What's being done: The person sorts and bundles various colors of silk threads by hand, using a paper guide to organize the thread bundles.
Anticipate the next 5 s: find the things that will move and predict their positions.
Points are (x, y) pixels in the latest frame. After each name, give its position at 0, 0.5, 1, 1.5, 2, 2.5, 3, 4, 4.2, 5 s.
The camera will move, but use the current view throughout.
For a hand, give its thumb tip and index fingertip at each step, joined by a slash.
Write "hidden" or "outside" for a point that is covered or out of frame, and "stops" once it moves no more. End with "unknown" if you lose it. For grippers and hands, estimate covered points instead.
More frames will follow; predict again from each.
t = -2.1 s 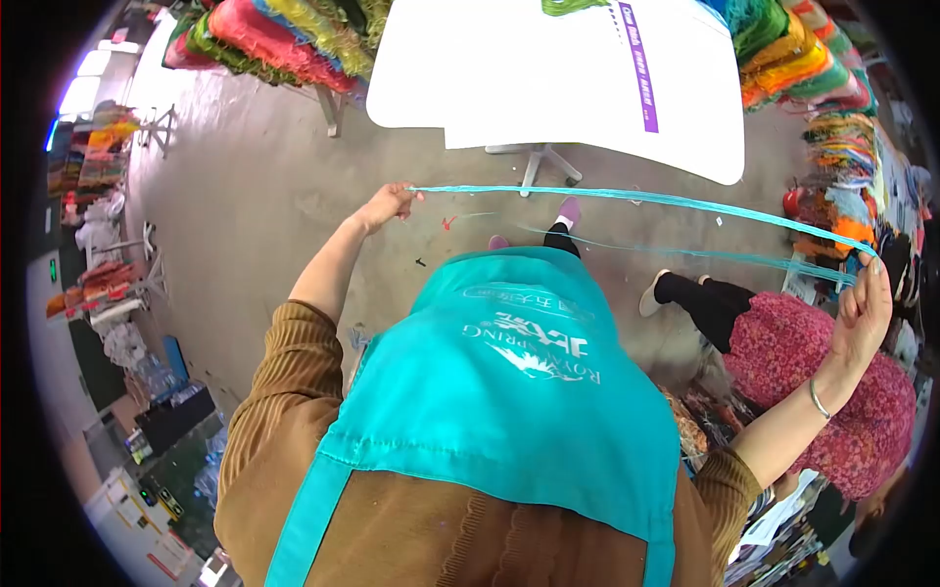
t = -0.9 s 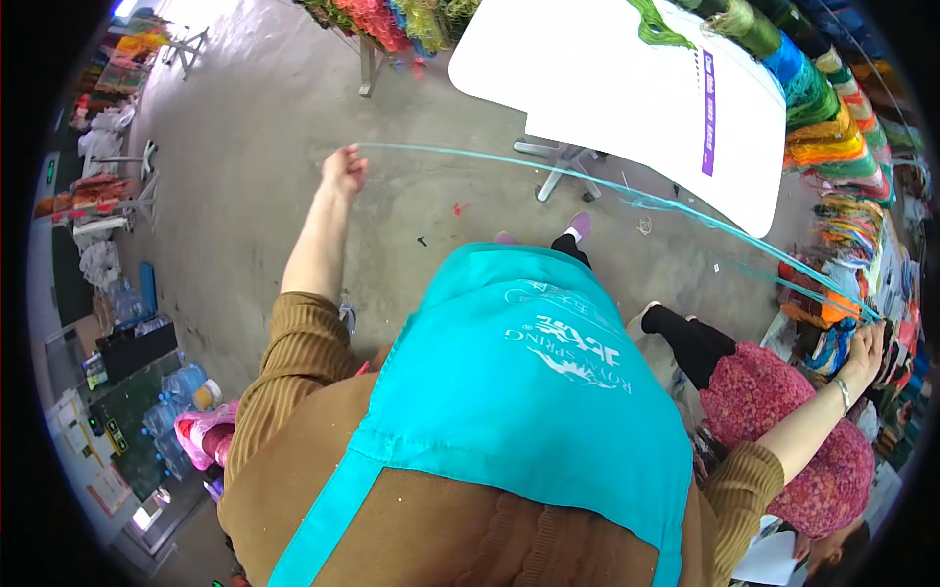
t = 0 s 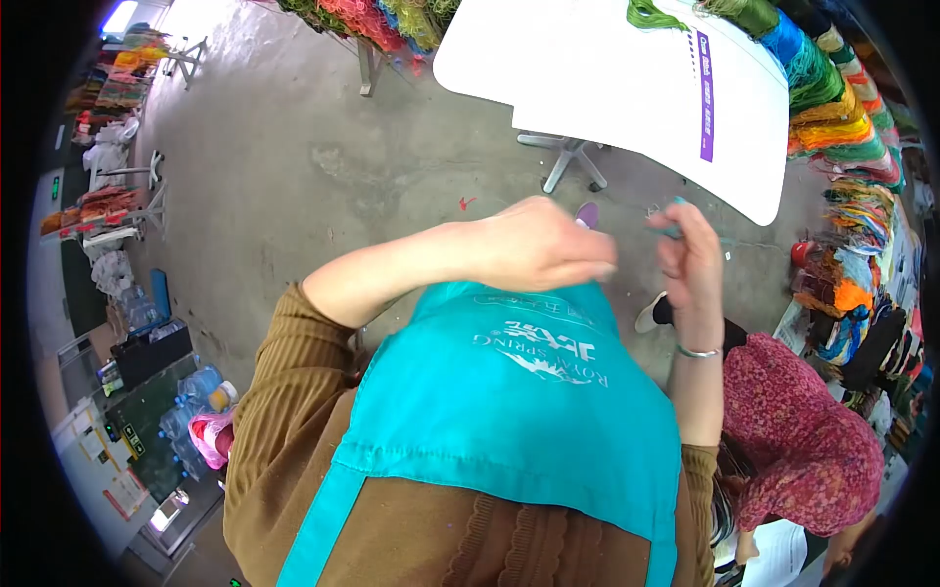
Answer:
turquoise silk thread bundle: (673, 220) (613, 173) (568, 6) outside (563, 14) outside outside outside outside hidden
left hand: (587, 258)/(586, 257) (452, 102)/(462, 120) (494, 154)/(498, 170) (487, 151)/(486, 153) (483, 104)/(508, 116) (422, 154)/(433, 161) (411, 67)/(403, 43) outside (490, 0)/(493, 4) (415, 114)/(414, 116)
right hand: (684, 211)/(675, 214) (661, 173)/(639, 198) unknown

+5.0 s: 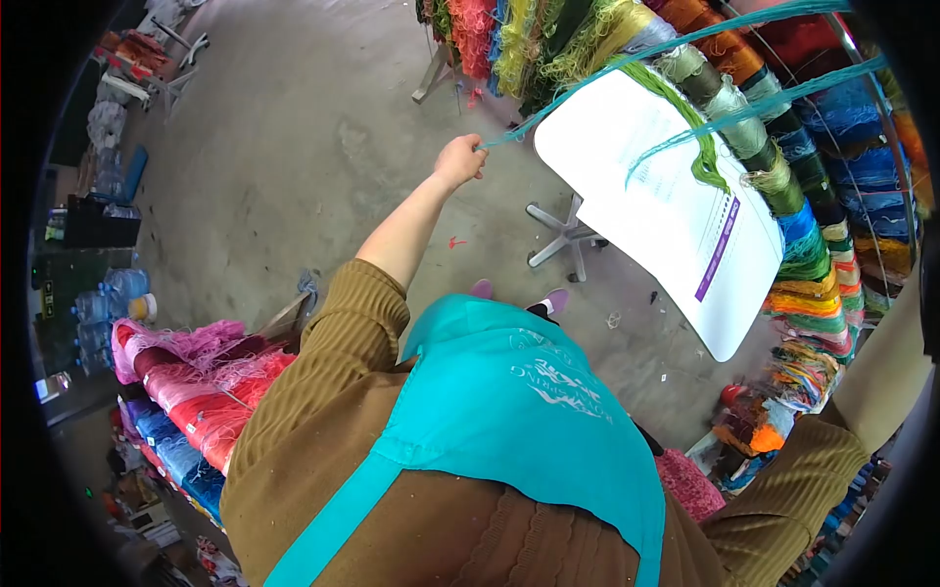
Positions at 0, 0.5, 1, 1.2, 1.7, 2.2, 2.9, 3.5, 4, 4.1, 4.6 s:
turquoise silk thread bundle: (749, 21) (748, 53) (610, 18) (446, 20) (346, 75) (422, 55) (626, 206) (635, 215) stops
left hand: (487, 154)/(483, 155) (621, 29)/(632, 5) outside unknown

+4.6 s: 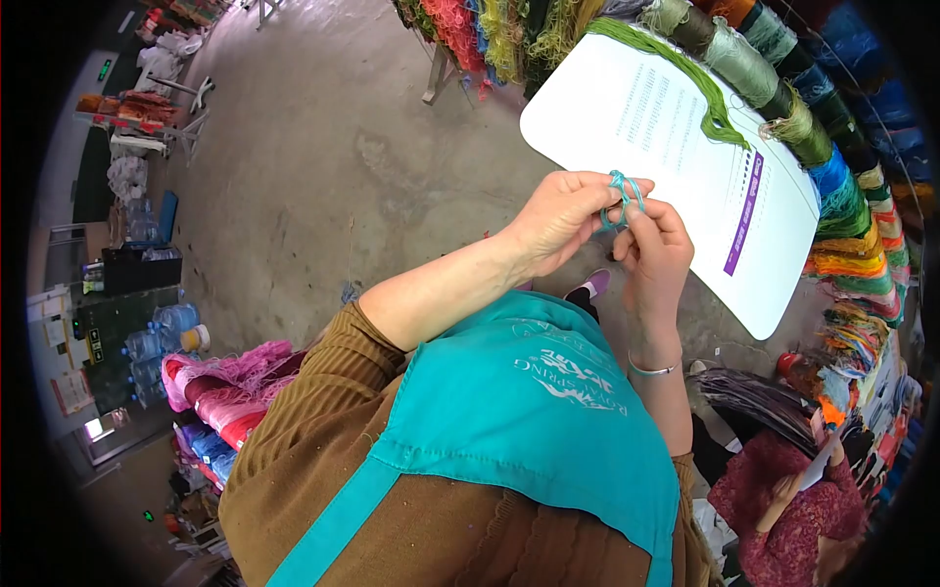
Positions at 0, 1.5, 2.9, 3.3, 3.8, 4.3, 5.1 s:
turquoise silk thread bundle: (621, 198) (629, 198) (678, 278) (793, 365) (862, 230) (854, 216) (812, 358)
left hand: (619, 190)/(642, 194) (617, 180)/(646, 184) (659, 261)/(670, 265) (736, 211)/(742, 220) (787, 207)/(789, 215) (812, 186)/(810, 190) (835, 197)/(862, 188)
right hand: (634, 207)/(628, 206) (632, 209)/(630, 213) (687, 302)/(684, 308) (844, 401)/(846, 394) (854, 212)/(853, 211) (845, 198)/(844, 199) (833, 413)/(831, 415)

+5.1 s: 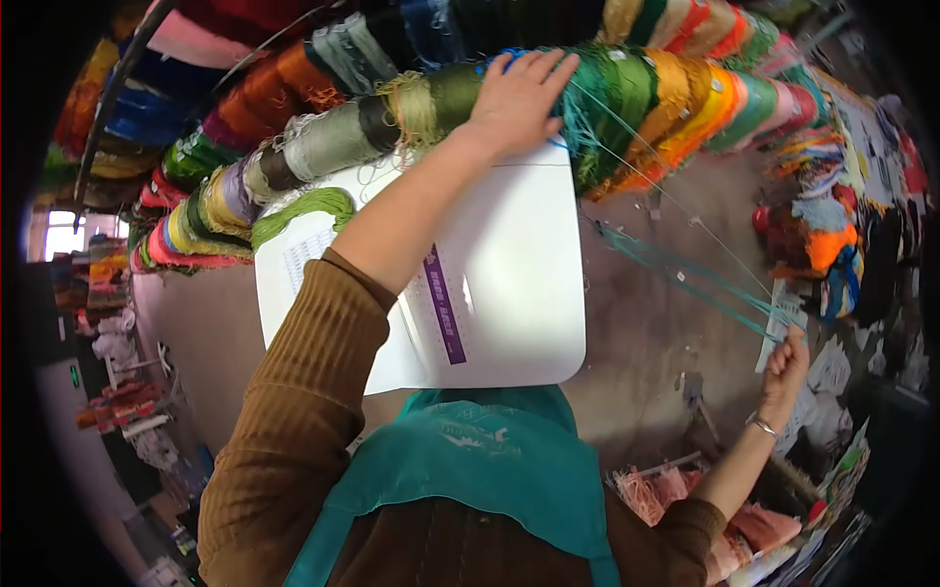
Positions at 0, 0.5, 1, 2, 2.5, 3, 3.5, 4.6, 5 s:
turquoise silk thread bundle: (720, 286) (788, 445) (757, 490) (749, 478) (698, 442) (494, 320) (387, 280) (405, 238) (391, 233)
purple and white thread organizer card: (439, 293) (439, 293) (439, 293) (439, 293) (439, 293) (439, 293) (439, 293) (431, 308) (421, 309)
left hand: (553, 114)/(574, 57) (622, 173)/(668, 133) (733, 456)/(755, 436) (652, 363)/(656, 343) (675, 475)/(694, 441) (491, 330)/(500, 319) (369, 275)/(383, 274) (388, 260)/(390, 247) (369, 237)/(383, 255)
right hand: (793, 330)/(794, 332) (830, 459)/(824, 473) (801, 505)/(800, 507) (761, 524)/(761, 523) (701, 455)/(708, 453) (459, 359)/(471, 260) (384, 283)/(372, 271) (395, 240)/(394, 234) (388, 233)/(388, 229)

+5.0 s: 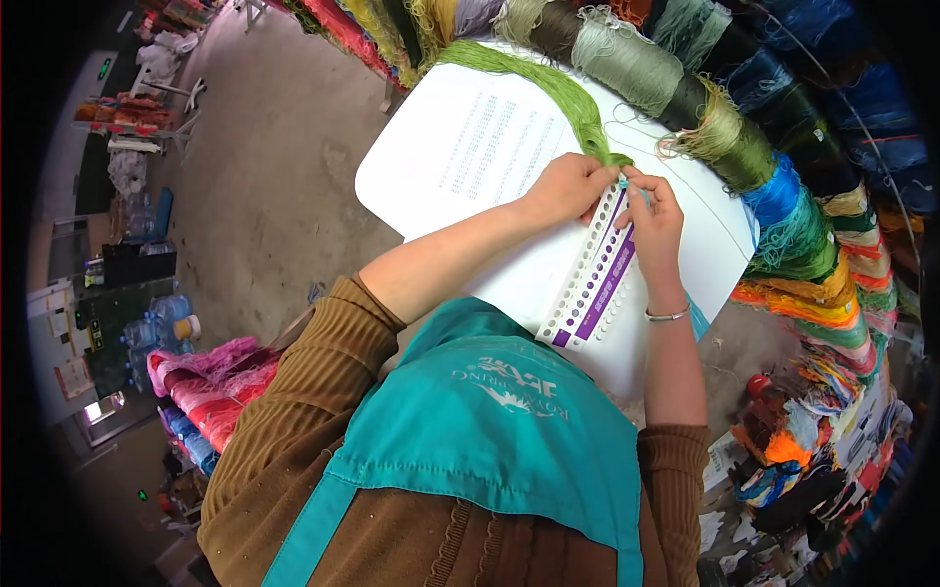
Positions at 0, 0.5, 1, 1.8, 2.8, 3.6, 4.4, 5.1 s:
turquoise silk thread bundle: (632, 191) (638, 203) (640, 205) (642, 204) (612, 200) (615, 192) (503, 154) (488, 135)
left hand: (611, 174)/(601, 196) (603, 186)/(604, 200) (612, 184)/(610, 201) (614, 189)/(608, 202) (578, 180)/(576, 191) (592, 176)/(591, 184) (524, 175)/(526, 157) (489, 147)/(484, 142)
right hand: (631, 188)/(630, 185) (625, 196)/(627, 192) (625, 198)/(628, 191) (622, 195)/(625, 191) (601, 195)/(612, 191) (605, 185)/(613, 180) (599, 198)/(601, 190) (588, 201)/(605, 187)

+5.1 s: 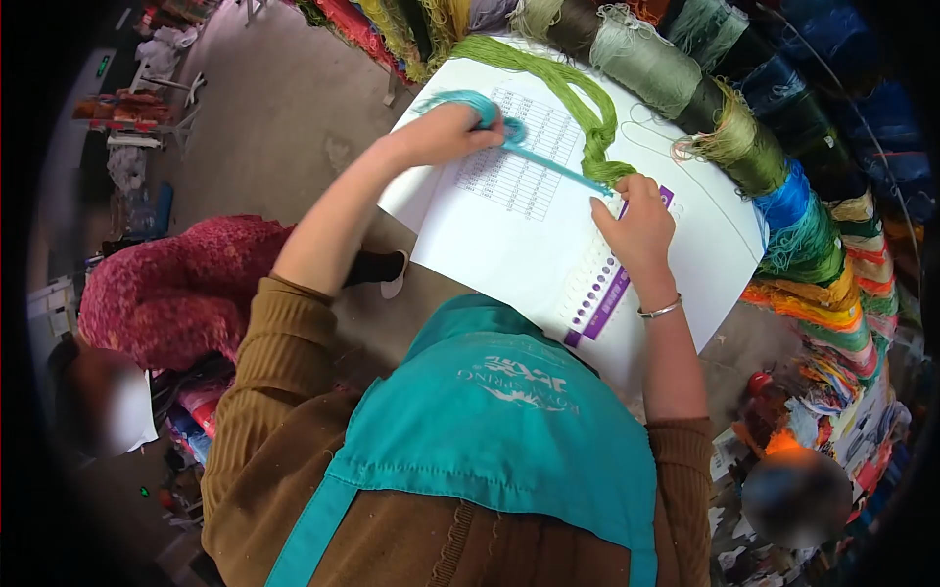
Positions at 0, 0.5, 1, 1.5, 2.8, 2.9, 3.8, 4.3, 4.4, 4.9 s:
turquoise silk thread bundle: (502, 132) (486, 79) (508, 101) stops
purple and white thread organizer card: (614, 276) (600, 276) (591, 261) stops
thin bunch of turquoise silk strands: hidden hidden hidden (791, 240) (791, 256) (777, 275) (789, 270) (795, 267) stops
left hand: (508, 146)/(502, 141) (436, 5)/(421, 11) (786, 209)/(804, 192) (797, 228)/(822, 211) (794, 228)/(823, 215) (793, 227)/(822, 215) (794, 228)/(822, 217) (786, 224)/(819, 213) (785, 224)/(819, 212) unknown
right hand: (605, 202)/(622, 189) (609, 204)/(627, 187) (785, 270)/(785, 267) (791, 250)/(792, 248) (784, 271)/(784, 269) (766, 301)/(766, 301) (662, 428)/(657, 437) (787, 250)/(788, 247) stops

